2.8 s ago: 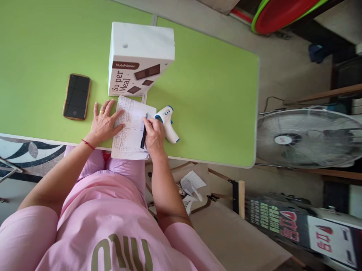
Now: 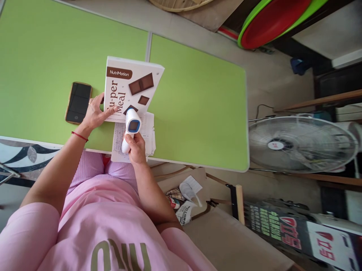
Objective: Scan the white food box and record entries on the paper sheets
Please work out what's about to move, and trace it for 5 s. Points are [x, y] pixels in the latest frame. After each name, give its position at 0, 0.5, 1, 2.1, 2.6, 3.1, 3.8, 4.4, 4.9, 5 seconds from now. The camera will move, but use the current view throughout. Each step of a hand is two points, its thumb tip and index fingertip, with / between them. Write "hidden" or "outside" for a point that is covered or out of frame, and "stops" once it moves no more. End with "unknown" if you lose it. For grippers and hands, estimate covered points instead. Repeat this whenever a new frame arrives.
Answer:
white Super Meal food box: [132, 88] [135, 74] hidden [140, 71] stops
white and blue handheld infrared thermometer: [131, 128] [161, 122] [163, 125] [165, 128] stops
black pen: [136, 135] [136, 135] [136, 135] [149, 138] [145, 137] stops
left hand: [118, 108]/[113, 99] [119, 101]/[112, 85] unknown
right hand: [127, 135]/[124, 134] [156, 130]/[158, 124] [157, 130]/[164, 125] [137, 129]/[136, 128] [131, 130]/[132, 132] [131, 130]/[131, 132] [132, 130]/[132, 133] [133, 130]/[133, 133] stops

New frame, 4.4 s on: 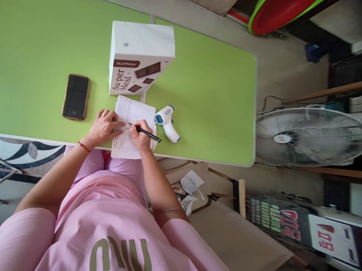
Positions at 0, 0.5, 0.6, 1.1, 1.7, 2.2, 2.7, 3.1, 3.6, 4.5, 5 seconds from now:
white Super Meal food box: [140, 58] [140, 58] [140, 58] [140, 58] [140, 58] [140, 58] [140, 58] [140, 58] [136, 64] [128, 75] [129, 73]
white and blue handheld infrared thermometer: [167, 122] [167, 122] [167, 122] [167, 122] [167, 122] [167, 122] [167, 122] [167, 122] [163, 115] [163, 114] [132, 112]
black pen: [145, 132] [148, 132] [147, 132] [148, 132] [149, 132] [146, 129] [141, 127] [141, 122] stops
left hand: [123, 132]/[123, 125] [122, 132]/[124, 125] [122, 132]/[124, 125] [122, 131]/[123, 125] [122, 132]/[124, 125] [122, 131]/[124, 125] [120, 131]/[121, 124] [116, 125]/[113, 125] unknown
right hand: [133, 125]/[133, 128] [136, 124]/[135, 128] [135, 124]/[135, 128] [135, 125]/[135, 128] [136, 123]/[135, 127] [144, 121]/[142, 113] [148, 125]/[143, 114] [154, 129]/[152, 121] [155, 127]/[162, 118] [155, 128]/[162, 119] [121, 124]/[124, 127]

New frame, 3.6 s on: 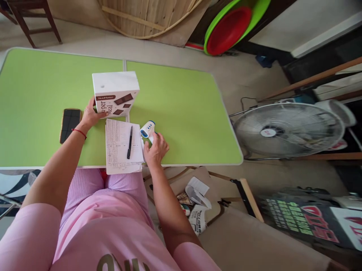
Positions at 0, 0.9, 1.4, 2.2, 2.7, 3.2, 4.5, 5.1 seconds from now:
white Super Meal food box: [116, 99] [112, 107] [112, 106] [113, 106] [113, 106] [112, 107] hidden [120, 94]
white and blue handheld infrared thermometer: [149, 132] [148, 131] [119, 134] [120, 136] [120, 137] [142, 131] [154, 136] [154, 136]
black pen: [130, 142] [130, 142] [130, 142] [130, 142] [130, 142] [130, 142] [133, 145] [139, 150]
right hand: [147, 142]/[152, 134] [146, 143]/[151, 134] [114, 144]/[118, 146] [114, 144]/[117, 144] [113, 143]/[116, 144] [138, 141]/[141, 135] [135, 144]/[131, 136] [132, 142]/[129, 140]

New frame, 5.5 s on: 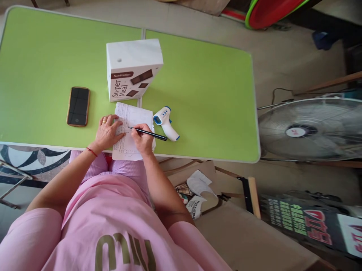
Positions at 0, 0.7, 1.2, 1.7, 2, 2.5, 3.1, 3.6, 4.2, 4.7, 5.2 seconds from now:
left hand: [123, 134]/[122, 125] [124, 134]/[123, 126] [124, 134]/[123, 125] [124, 134]/[122, 125] [124, 134]/[122, 125] [124, 134]/[122, 125] [124, 134]/[122, 125] [124, 134]/[123, 125] [124, 134]/[122, 125] [124, 134]/[122, 125] [118, 112]/[104, 94]
right hand: [132, 129]/[133, 130] [129, 129]/[130, 130] [131, 129]/[131, 130] [130, 129]/[130, 131] [131, 129]/[131, 131] [132, 129]/[132, 131] [133, 129]/[133, 131] [133, 128]/[132, 130] [133, 128]/[133, 130] [137, 126]/[135, 126] [150, 127]/[142, 118]

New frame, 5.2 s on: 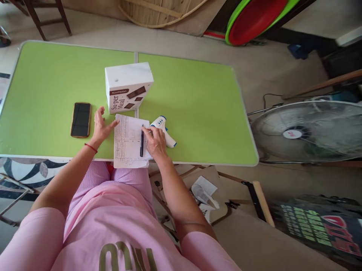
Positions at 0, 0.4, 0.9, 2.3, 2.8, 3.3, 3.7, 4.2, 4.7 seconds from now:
white Super Meal food box: [128, 87] [126, 85] [121, 106] hidden [126, 98] [129, 87] [133, 87] stops
white and blue handheld infrared thermometer: [163, 130] [159, 127] [132, 137] [131, 135] [165, 130] [168, 136] stops
left hand: [119, 123]/[105, 108] [119, 106]/[109, 91] [113, 119]/[111, 114] unknown
right hand: [149, 136]/[142, 128] [157, 136]/[163, 127] [130, 143]/[129, 146] [126, 141]/[126, 142] [161, 138]/[167, 131] [142, 136]/[147, 132] [145, 136]/[143, 130] [137, 136]/[135, 133] [132, 138]/[132, 139]

